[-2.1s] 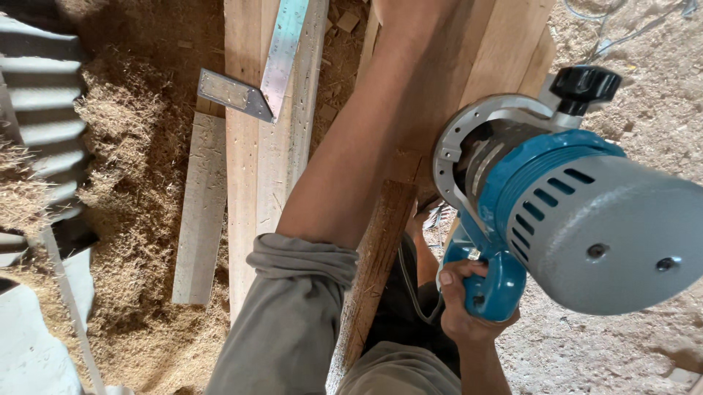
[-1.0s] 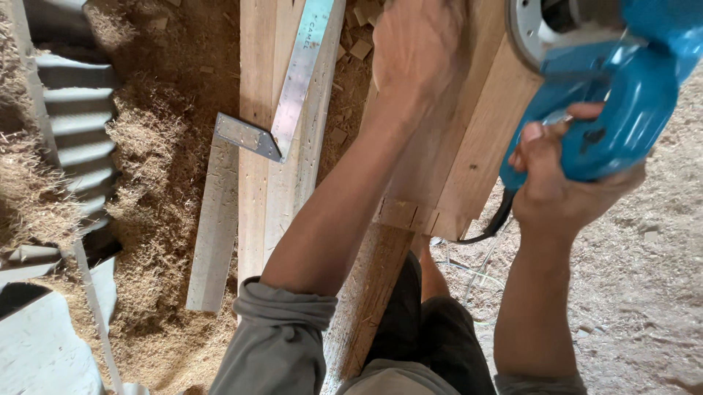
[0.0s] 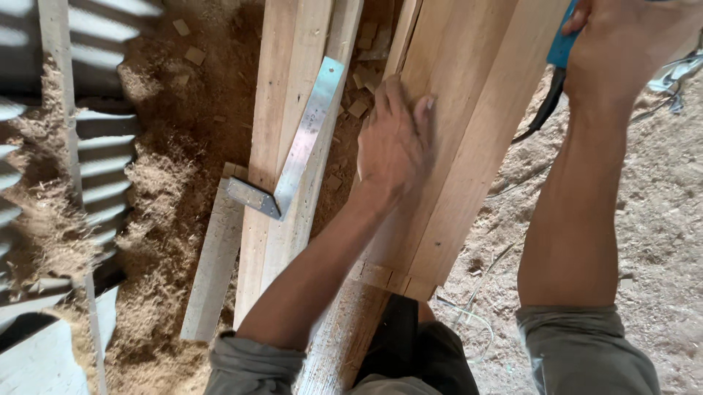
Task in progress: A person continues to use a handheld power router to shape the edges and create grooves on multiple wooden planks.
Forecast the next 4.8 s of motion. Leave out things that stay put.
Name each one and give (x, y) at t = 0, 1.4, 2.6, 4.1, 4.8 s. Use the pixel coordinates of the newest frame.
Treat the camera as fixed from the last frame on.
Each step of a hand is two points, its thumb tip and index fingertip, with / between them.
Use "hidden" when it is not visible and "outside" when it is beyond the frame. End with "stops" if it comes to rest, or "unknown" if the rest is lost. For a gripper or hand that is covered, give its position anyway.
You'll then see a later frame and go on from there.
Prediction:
blue and grey power router: (571, 27) outside (635, 315) (602, 278) (602, 278)
wide wooden plank: (461, 99) (461, 99) (388, 45) (481, 10) outside
left hand: (429, 105)/(401, 88) (420, 112)/(390, 94) (390, 78)/(380, 13) (482, 90)/(464, 95) (536, 151)/(531, 71)
right hand: outside/(600, 27) outside (614, 319)/(622, 331) (587, 281)/(590, 294) (587, 288)/(593, 291)

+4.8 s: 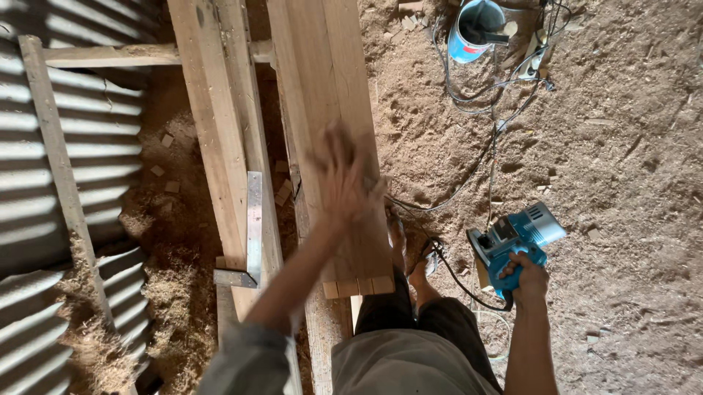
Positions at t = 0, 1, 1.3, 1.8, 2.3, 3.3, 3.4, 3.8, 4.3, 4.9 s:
blue and grey power router: (516, 244) (458, 216) (425, 229) (409, 249) (403, 249) (382, 199) (382, 196) (378, 172) (380, 120) (389, 39)
wide wooden plank: (330, 115) (341, 178) (352, 194) stops
left hand: (390, 185)/(366, 142) (327, 157)/(287, 153) (322, 167)/(319, 168) (324, 166)/(332, 173) (331, 163)/(335, 174) (327, 166)/(333, 178) (329, 162)/(334, 170) (327, 159)/(314, 150) (329, 158)/(299, 143) (329, 160)/(299, 146)
right hand: (509, 255)/(516, 255) (446, 293)/(459, 272) (409, 294)/(424, 279) (395, 314)/(408, 305) (391, 311)/(402, 306) (386, 253)/(392, 247) (384, 244)/(390, 238) (376, 195)/(383, 188) (371, 129)/(378, 122) (371, 31)/(393, 15)

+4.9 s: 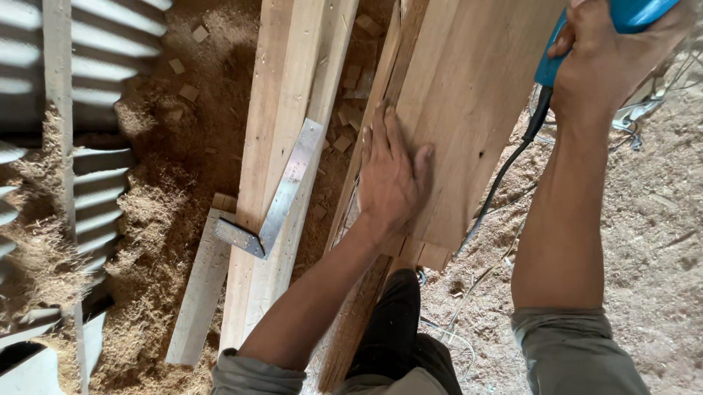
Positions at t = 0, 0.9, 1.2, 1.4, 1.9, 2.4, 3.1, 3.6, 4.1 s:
blue and grey power router: (626, 13) outside outside outside outside (616, 135) (535, 177) (527, 184) (527, 184)
wide wooden plank: (472, 88) (472, 88) (472, 88) (472, 88) (472, 88) (492, 12) (480, 50) (460, 59) (445, 43)
left hand: (430, 150)/(393, 115) (427, 153)/(387, 120) (426, 153)/(387, 121) (426, 152)/(386, 122) (426, 156)/(385, 124) (425, 155)/(403, 115) (443, 163)/(417, 126) (450, 191)/(432, 113) (438, 192)/(419, 103)
right hand: outside outside outside outside outside (620, 143)/(620, 150) (548, 192)/(546, 186) (529, 209)/(535, 205) (505, 218)/(507, 205)

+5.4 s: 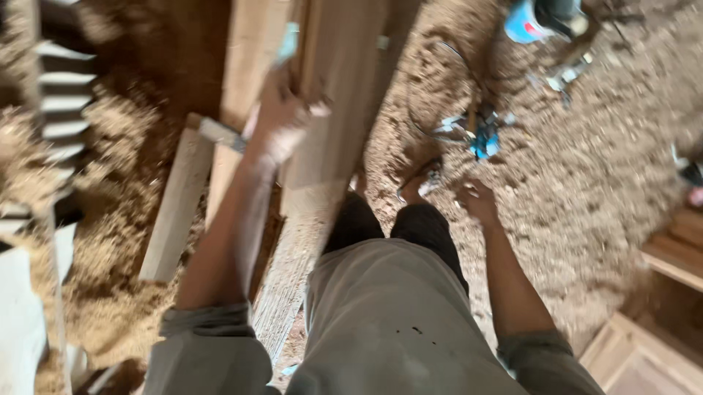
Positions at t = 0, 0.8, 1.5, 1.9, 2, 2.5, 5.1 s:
blue and grey power router: (480, 134) (480, 134) (480, 134) (480, 134) (480, 134) (480, 134) (506, 136)
wide wooden plank: (335, 77) (200, 148) (218, 166) (274, 150) (264, 136) (247, 137) (247, 137)
metal try square: (236, 137) (236, 137) (289, 28) outside outside (258, 6) hidden
narrow wooden plank: (179, 200) (179, 200) (179, 200) (179, 200) (179, 200) (179, 200) outside
left hand: (332, 107)/(325, 91) (209, 256)/(195, 227) (226, 277)/(212, 250) (237, 234)/(244, 210) (224, 221)/(228, 205) (200, 187)/(168, 176) (433, 16)/outside
right hand: (454, 193)/(459, 185) (371, 159)/(368, 151) (292, 86)/(290, 68) (301, 9)/outside (287, 34)/(278, 9) (289, 63)/(280, 38) (511, 141)/(507, 146)

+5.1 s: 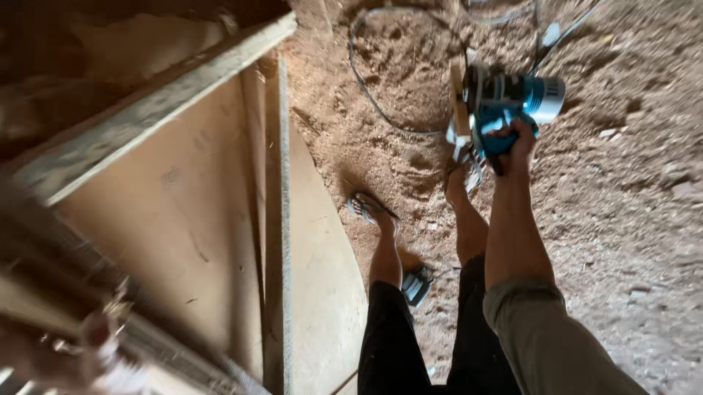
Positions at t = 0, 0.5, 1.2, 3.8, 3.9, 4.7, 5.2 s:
blue and grey power router: (507, 104) (682, 256) outside outside (327, 394) outside (321, 393)
narrow wooden plank: (55, 318) (59, 300) (5, 394) outside stops
left hand: (109, 338)/outside (137, 274)/(10, 282) (109, 338)/outside unknown
right hand: (517, 116)/(512, 130) (593, 359)/(609, 375) outside outside outside outside outside

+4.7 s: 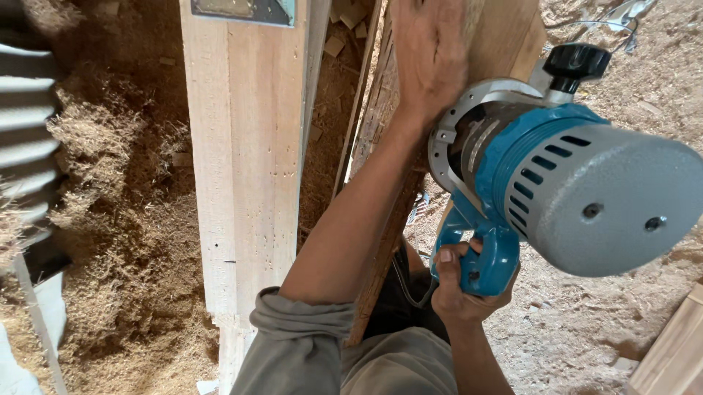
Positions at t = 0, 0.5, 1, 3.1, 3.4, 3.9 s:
blue and grey power router: (544, 181) (560, 118) (590, 10) outside outside (657, 108)
narrow wooden plank: (489, 44) (489, 44) (489, 44) (489, 44) (489, 44) outside
left hand: (451, 1)/outside (445, 1)/outside (463, 5)/outside (483, 26)/outside (490, 28)/outside outside
right hand: (450, 257)/(474, 253) (474, 210)/(499, 209) (529, 88)/(585, 59) outside outside (635, 140)/(650, 134)

